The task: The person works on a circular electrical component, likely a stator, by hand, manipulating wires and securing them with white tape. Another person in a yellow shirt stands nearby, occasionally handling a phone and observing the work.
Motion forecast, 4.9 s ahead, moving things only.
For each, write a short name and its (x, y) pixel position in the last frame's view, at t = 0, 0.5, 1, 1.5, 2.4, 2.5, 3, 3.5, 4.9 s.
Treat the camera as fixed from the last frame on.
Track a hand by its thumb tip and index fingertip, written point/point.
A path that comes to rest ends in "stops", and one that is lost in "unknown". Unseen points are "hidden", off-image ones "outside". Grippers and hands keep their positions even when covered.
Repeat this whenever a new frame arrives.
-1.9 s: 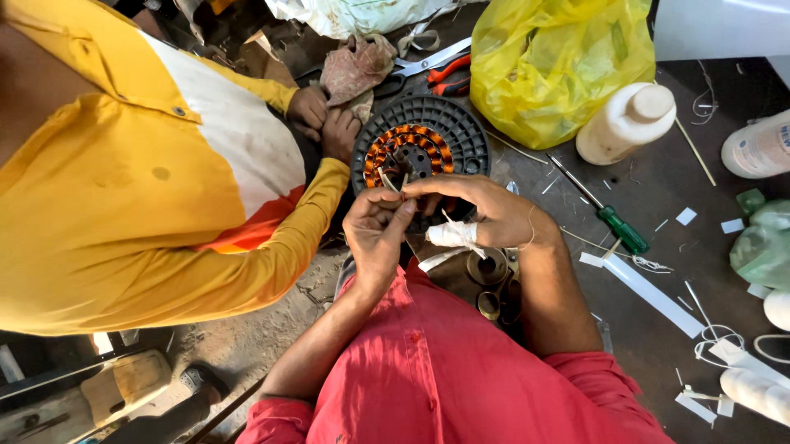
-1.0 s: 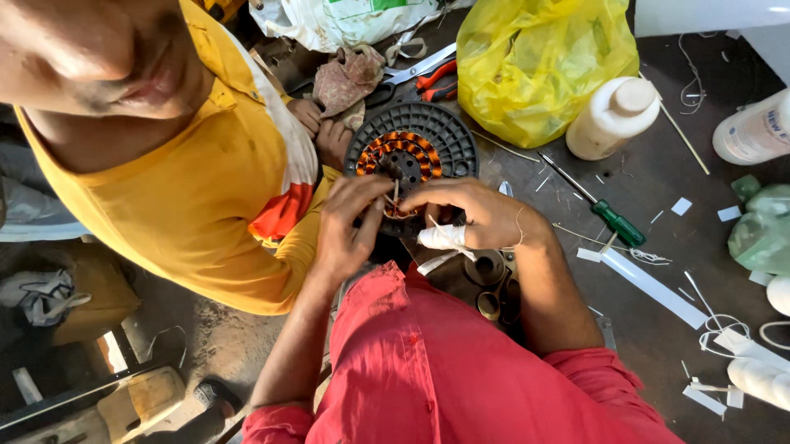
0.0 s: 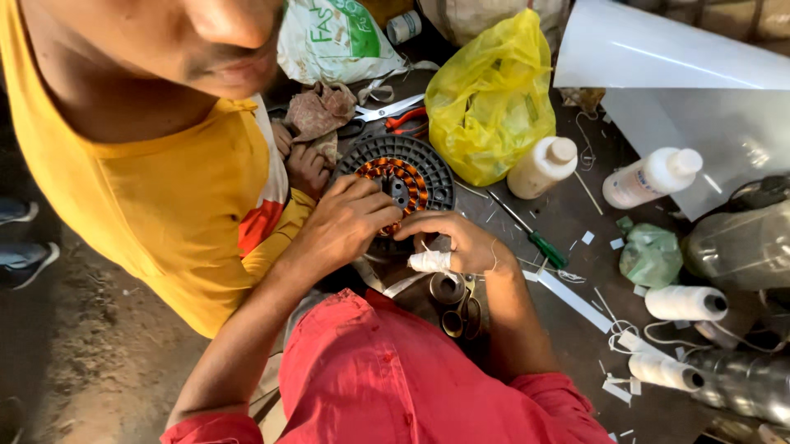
copper-wound stator with lead wires: (390, 194) (373, 198) (374, 196) (374, 198) (380, 195) (380, 195) (381, 197) (381, 183) (401, 177)
left hand: (383, 227)/(394, 217) (375, 237)/(377, 232) (368, 230)/(382, 218) (368, 231)/(383, 222) (372, 228)/(386, 220) (372, 228)/(387, 219) (368, 230)/(386, 222) (365, 228)/(379, 222) (390, 218)/(404, 209)
right hand: (415, 267)/(399, 241) (409, 268)/(392, 244) (405, 273)/(389, 245) (405, 270)/(390, 244) (397, 270)/(392, 229) (394, 271)/(390, 230) (393, 276)/(390, 237) (400, 270)/(393, 231) (410, 252)/(409, 222)

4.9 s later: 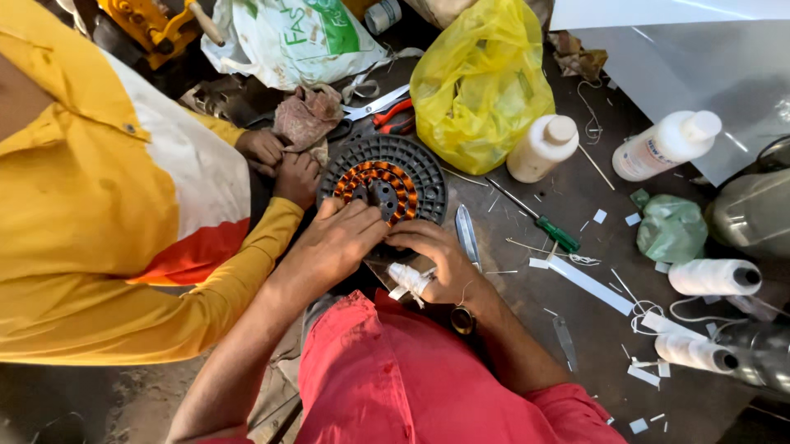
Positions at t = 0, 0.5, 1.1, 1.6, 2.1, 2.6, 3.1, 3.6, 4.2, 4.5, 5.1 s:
copper-wound stator with lead wires: (377, 199) (376, 198) (375, 204) (366, 215) (366, 224) (367, 230) (365, 230) (359, 240) (353, 239) stops
round black ribbed plastic spool: (383, 194) (383, 194) (381, 199) (374, 206) (371, 213) (369, 227) stops
left hand: (367, 242)/(380, 233) (371, 242)/(385, 231) (392, 248)/(338, 182) (379, 261)/(329, 181) (383, 266)/(329, 198) (355, 211)/(350, 200) (362, 205)/(351, 198) (364, 207)/(343, 207) (352, 196)/(337, 197) (356, 204)/(348, 201) (352, 204)/(331, 207)
right hand: (395, 272)/(391, 241) (401, 273)/(394, 242) (406, 261)/(401, 236) (392, 268)/(391, 233) (393, 276)/(388, 243) (395, 262)/(387, 227) (393, 259)/(389, 229) (388, 269)/(383, 237) (378, 277)/(372, 247) (378, 277)/(374, 248) (379, 271)/(382, 240)

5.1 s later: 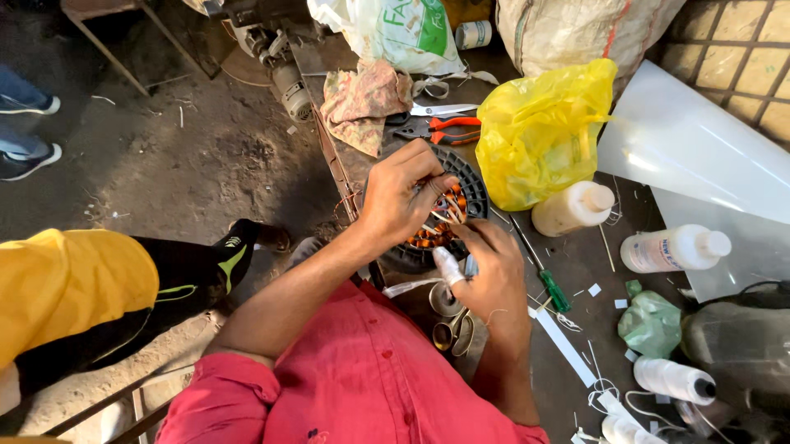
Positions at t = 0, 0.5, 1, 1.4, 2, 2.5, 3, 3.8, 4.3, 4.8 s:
copper-wound stator with lead wires: (431, 211) (435, 213) (451, 214) (442, 220) (430, 219) (417, 225) (444, 229) (440, 203) (444, 207) (446, 205)
left hand: (453, 182)/(435, 177) (457, 178)/(436, 173) (478, 196)/(454, 185) (475, 183)/(452, 172) (471, 179)/(448, 177) (479, 178)/(463, 167) (494, 190)/(480, 175) (457, 158)/(464, 164) (462, 173)/(456, 169) (466, 168)/(459, 150)
right hand: (439, 254)/(455, 227) (410, 266)/(431, 231) (414, 268)/(428, 228) (401, 264)/(429, 223) (418, 262)/(442, 227) (410, 261)/(434, 215) (469, 264)/(467, 221) (473, 241)/(480, 187) (456, 251)/(464, 195) (447, 261)/(459, 209)

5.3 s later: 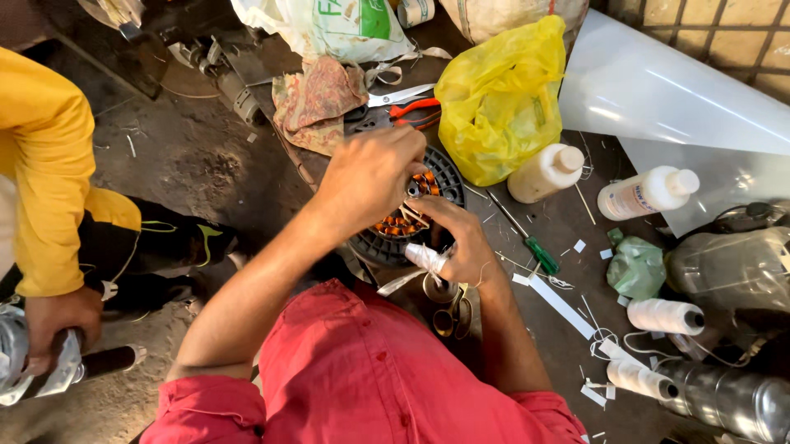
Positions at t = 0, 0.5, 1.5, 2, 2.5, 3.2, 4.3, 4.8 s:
left hand: (415, 165)/(406, 160) (389, 176)/(398, 168) (402, 170)/(409, 164) (418, 178)/(419, 160) (516, 359)/(528, 352) (455, 160)/(445, 136) (436, 162)/(410, 155) (436, 168)/(417, 164)

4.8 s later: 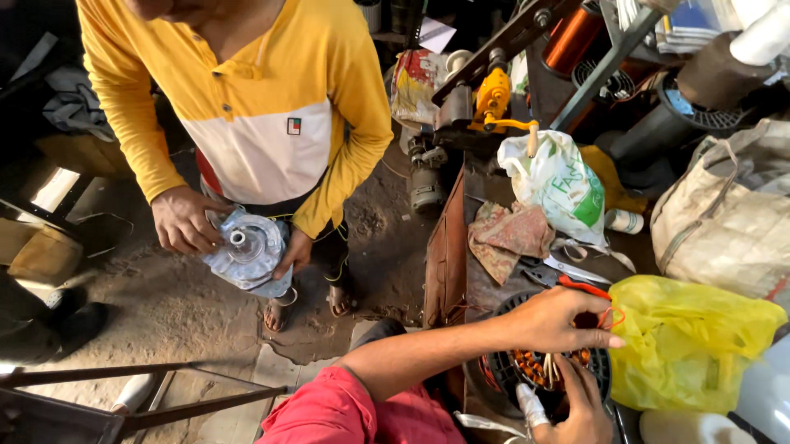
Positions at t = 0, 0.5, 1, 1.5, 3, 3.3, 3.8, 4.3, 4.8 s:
copper-wound stator with lead wires: (549, 358) (558, 363) (555, 364) (565, 341) (559, 351) stops
round black ribbed plastic spool: (544, 358) (544, 358) (544, 358) (552, 346) (530, 345) stops
left hand: (617, 349)/(594, 332) (618, 348)/(599, 342) (606, 344)/(592, 331) (537, 402)/(536, 304) (537, 355)/(540, 349) (540, 354)/(546, 347) (544, 357)/(548, 348) (545, 357)/(549, 348) (541, 346)/(549, 339)
right hand: (526, 394)/(560, 354) (533, 383)/(570, 336) (547, 376)/(591, 323) (616, 372)/(621, 331) (615, 361)/(616, 320) (635, 377)/(611, 318) (635, 368)/(607, 320) (638, 381)/(608, 319) (627, 376)/(606, 321)

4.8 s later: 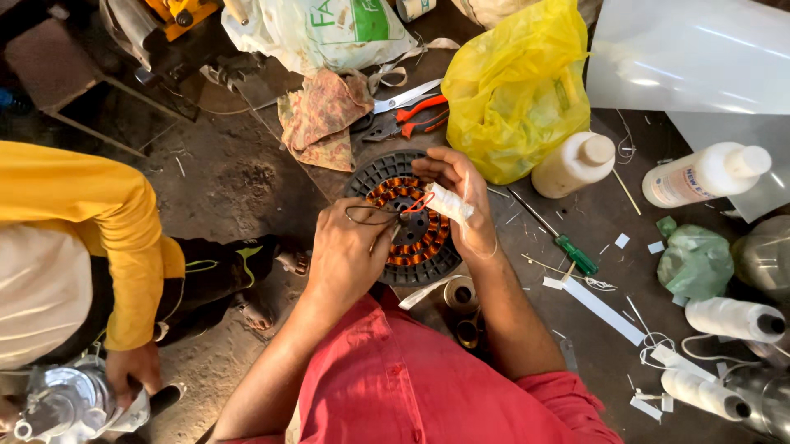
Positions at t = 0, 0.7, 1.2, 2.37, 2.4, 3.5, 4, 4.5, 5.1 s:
copper-wound stator with lead wires: (406, 221) (403, 224) (406, 220) (407, 222) (407, 222) (415, 235) (421, 193) stops
round black ribbed plastic spool: (406, 217) (406, 217) (406, 217) (406, 217) (406, 217) (422, 225) (427, 187) stops
roll of white cloth tape: (462, 294) (462, 294) (462, 294) (462, 294) (462, 294) (462, 294) (462, 294) (474, 295) (407, 289)
left hand: (390, 231)/(391, 220) (382, 231)/(383, 218) (392, 232)/(390, 217) (407, 203)/(404, 193) (409, 202)/(405, 193) (420, 256)/(401, 226) (441, 261)/(405, 215) (480, 317)/(486, 274) (429, 329)/(411, 269)
right hand: (459, 204)/(432, 150) (458, 194)/(426, 155) (438, 189)/(429, 153) (420, 189)/(417, 155) (419, 188)/(417, 155) (447, 223)/(442, 177) (500, 295)/(501, 279) (518, 305)/(529, 286) (464, 347)/(436, 307)

